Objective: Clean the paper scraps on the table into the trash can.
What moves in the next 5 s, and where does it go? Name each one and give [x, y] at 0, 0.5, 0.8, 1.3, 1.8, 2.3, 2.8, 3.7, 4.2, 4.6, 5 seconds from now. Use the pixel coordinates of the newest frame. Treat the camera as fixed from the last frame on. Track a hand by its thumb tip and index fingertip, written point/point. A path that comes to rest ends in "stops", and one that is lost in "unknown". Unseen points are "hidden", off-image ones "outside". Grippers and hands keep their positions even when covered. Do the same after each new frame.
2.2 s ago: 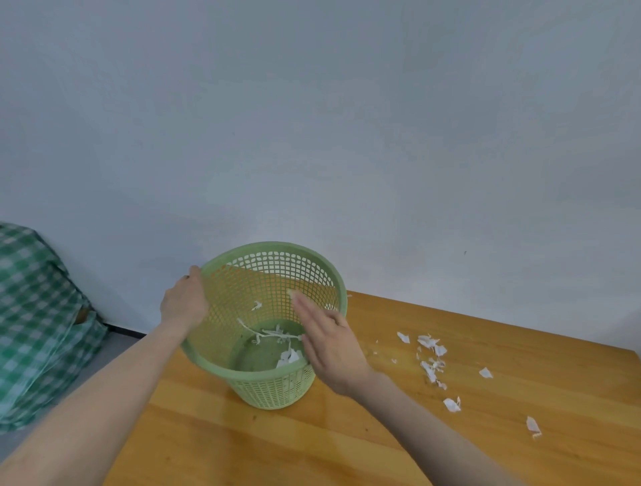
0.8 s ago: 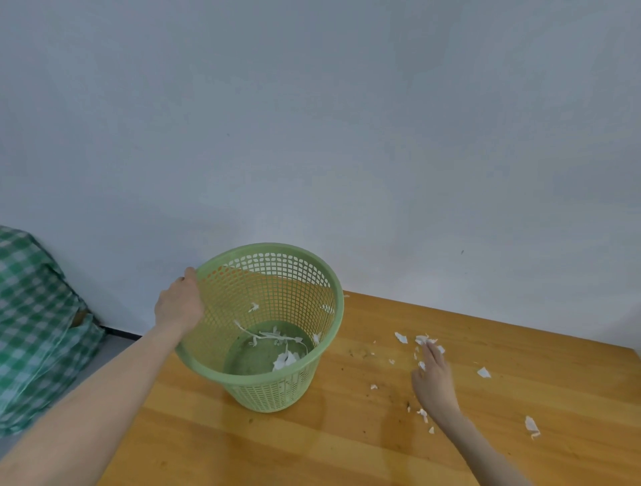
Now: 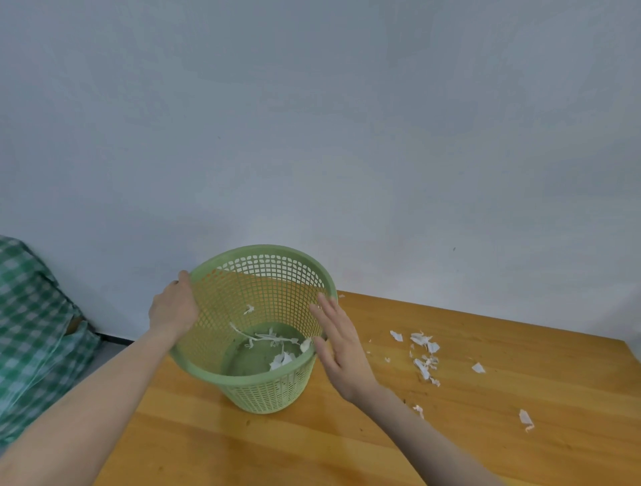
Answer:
small white paper scrap: [419, 411] [417, 410] [395, 377] [328, 277] hidden hidden hidden hidden hidden hidden hidden
bunch of white paper scraps: [420, 339] [420, 339] [420, 339] [420, 339] [420, 339] [420, 339] [419, 336] [433, 339] [425, 333] [302, 290] hidden
right hand: [315, 331]/[309, 300] [424, 438]/[412, 404] [424, 436]/[416, 400] [324, 317]/[323, 274] [337, 300]/[334, 276] [420, 361]/[417, 338] [416, 359]/[414, 341] [431, 340]/[432, 337] [434, 335]/[427, 332] [305, 318]/[300, 289] [307, 330]/[295, 312]

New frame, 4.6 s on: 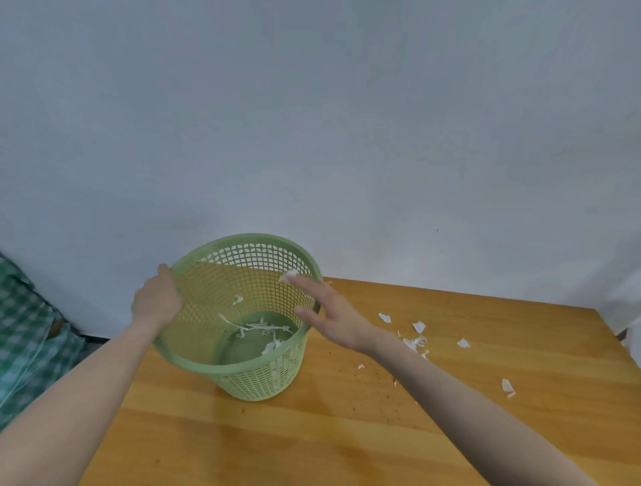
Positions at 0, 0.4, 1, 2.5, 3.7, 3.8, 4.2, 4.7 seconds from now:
bunch of white paper scraps: [413, 345] [413, 345] [413, 345] [417, 325] [275, 346] [275, 346] hidden hidden
white paper scrap: hidden hidden hidden [412, 347] [410, 342] [405, 343] [411, 338] [334, 279]
right hand: [293, 303]/[286, 276] [296, 315]/[283, 299] [422, 382]/[414, 353] [413, 316]/[414, 321] [410, 362]/[403, 346] [407, 362]/[402, 349] [421, 342]/[415, 333] [353, 285]/[333, 271]

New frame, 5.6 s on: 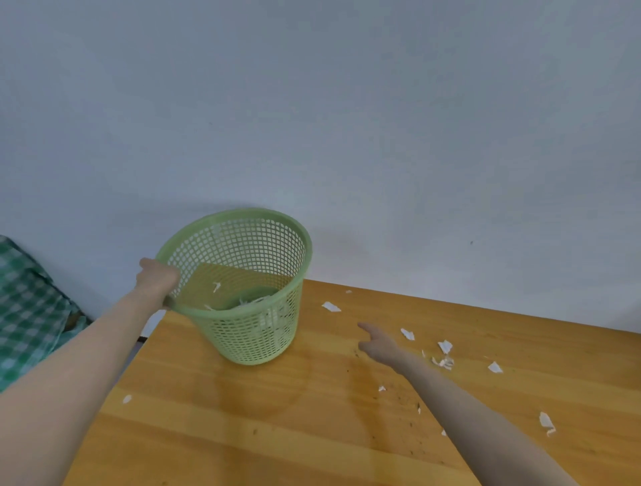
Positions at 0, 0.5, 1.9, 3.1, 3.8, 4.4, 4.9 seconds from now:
green plastic mesh trash can: [238, 284] [253, 272] [251, 277] [284, 295] [292, 301] stops
white paper scrap: [408, 334] [408, 334] hidden [384, 282] hidden hidden hidden
white paper scrap: [445, 347] [445, 347] [445, 347] [445, 347] [445, 346] [445, 345] [430, 323]
left hand: [168, 276]/[137, 263] [185, 271]/[179, 243] [187, 276]/[186, 244] [220, 278]/[231, 238] [224, 284]/[236, 244] stops
right hand: [360, 342]/[357, 322] [338, 330]/[328, 311] [402, 320]/[405, 297] [392, 308]/[384, 279] [419, 325]/[420, 301] [441, 364]/[439, 344] [429, 341]/[427, 324]

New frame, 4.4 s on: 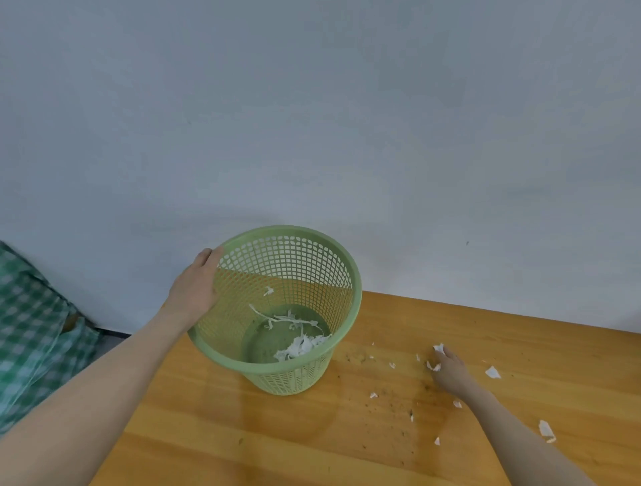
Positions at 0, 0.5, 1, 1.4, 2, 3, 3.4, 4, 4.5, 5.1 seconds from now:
white paper scrap: [440, 349] [423, 326] [296, 314] hidden hidden hidden hidden hidden hidden hidden
bunch of white paper shreds: [434, 367] [434, 367] [434, 367] [434, 367] [433, 367] [305, 322] hidden hidden hidden hidden
white paper scrap: [546, 430] [546, 430] [546, 430] [546, 430] [546, 430] [546, 430] [546, 430] [529, 414] [516, 402] [466, 337]
right hand: [435, 368]/[434, 347] [422, 346]/[421, 327] [333, 302]/[314, 293] [386, 332]/[392, 309] [433, 383]/[434, 360] [326, 308]/[311, 289] [428, 347]/[434, 325] [480, 393]/[484, 362] [521, 438]/[514, 404] [535, 460]/[535, 424]

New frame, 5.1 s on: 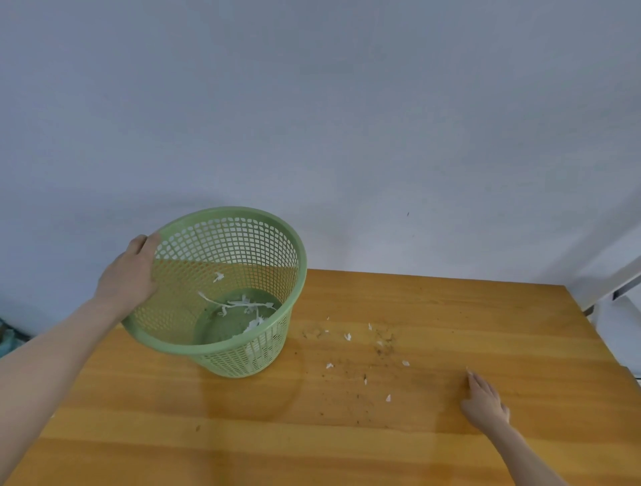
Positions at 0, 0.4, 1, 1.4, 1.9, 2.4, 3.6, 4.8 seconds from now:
green plastic mesh trash can: [219, 290] [224, 290] [231, 289] [236, 288] [237, 288] [235, 288] [238, 291] [308, 348]
white paper scrap: [407, 302] [359, 251] hidden hidden hidden hidden hidden hidden
left hand: [145, 283]/[155, 237] [144, 280]/[156, 236] [146, 279]/[156, 236] [142, 277]/[154, 234] [143, 278]/[154, 233] [145, 279]/[153, 233] [148, 281]/[159, 238] [188, 403]/[197, 380]
right hand: [471, 402]/[471, 371] [368, 292]/[361, 251] [319, 306]/[327, 279] [341, 361]/[345, 336] [336, 302]/[337, 272] [330, 297]/[326, 277] [283, 280]/[270, 263] outside/[412, 470]

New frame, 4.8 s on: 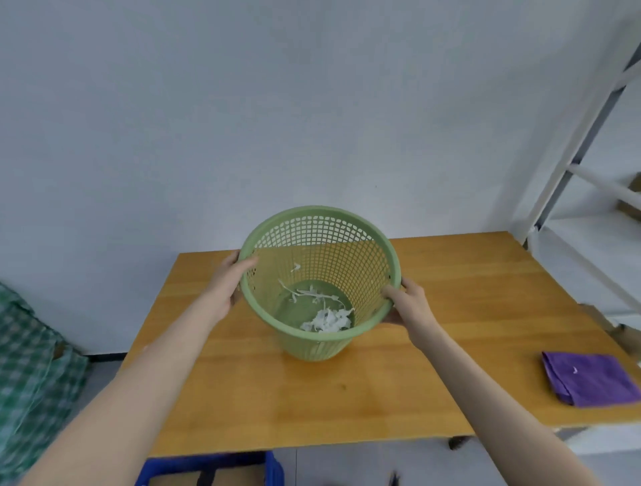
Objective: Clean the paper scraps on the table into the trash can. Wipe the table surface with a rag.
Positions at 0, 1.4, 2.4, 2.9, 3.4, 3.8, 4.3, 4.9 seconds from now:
green plastic mesh trash can: [319, 281] [534, 253] [535, 269] stops
purple rag: [589, 378] [589, 378] [458, 279] [458, 281] [412, 251] [378, 266] [399, 271] [427, 268]
left hand: [259, 260]/[261, 253] [551, 260]/[539, 242] [367, 296]/[373, 294] [308, 294]/[313, 293] [285, 282]/[293, 282] [290, 272]/[297, 271] [308, 270]/[317, 269] [300, 275]/[307, 274]
right hand: [384, 294]/[380, 285] [598, 251]/[602, 260] [467, 298]/[470, 273] [451, 281]/[466, 276] [407, 250]/[407, 241] [378, 275]/[363, 256] [406, 268]/[398, 266] [423, 272]/[421, 263]

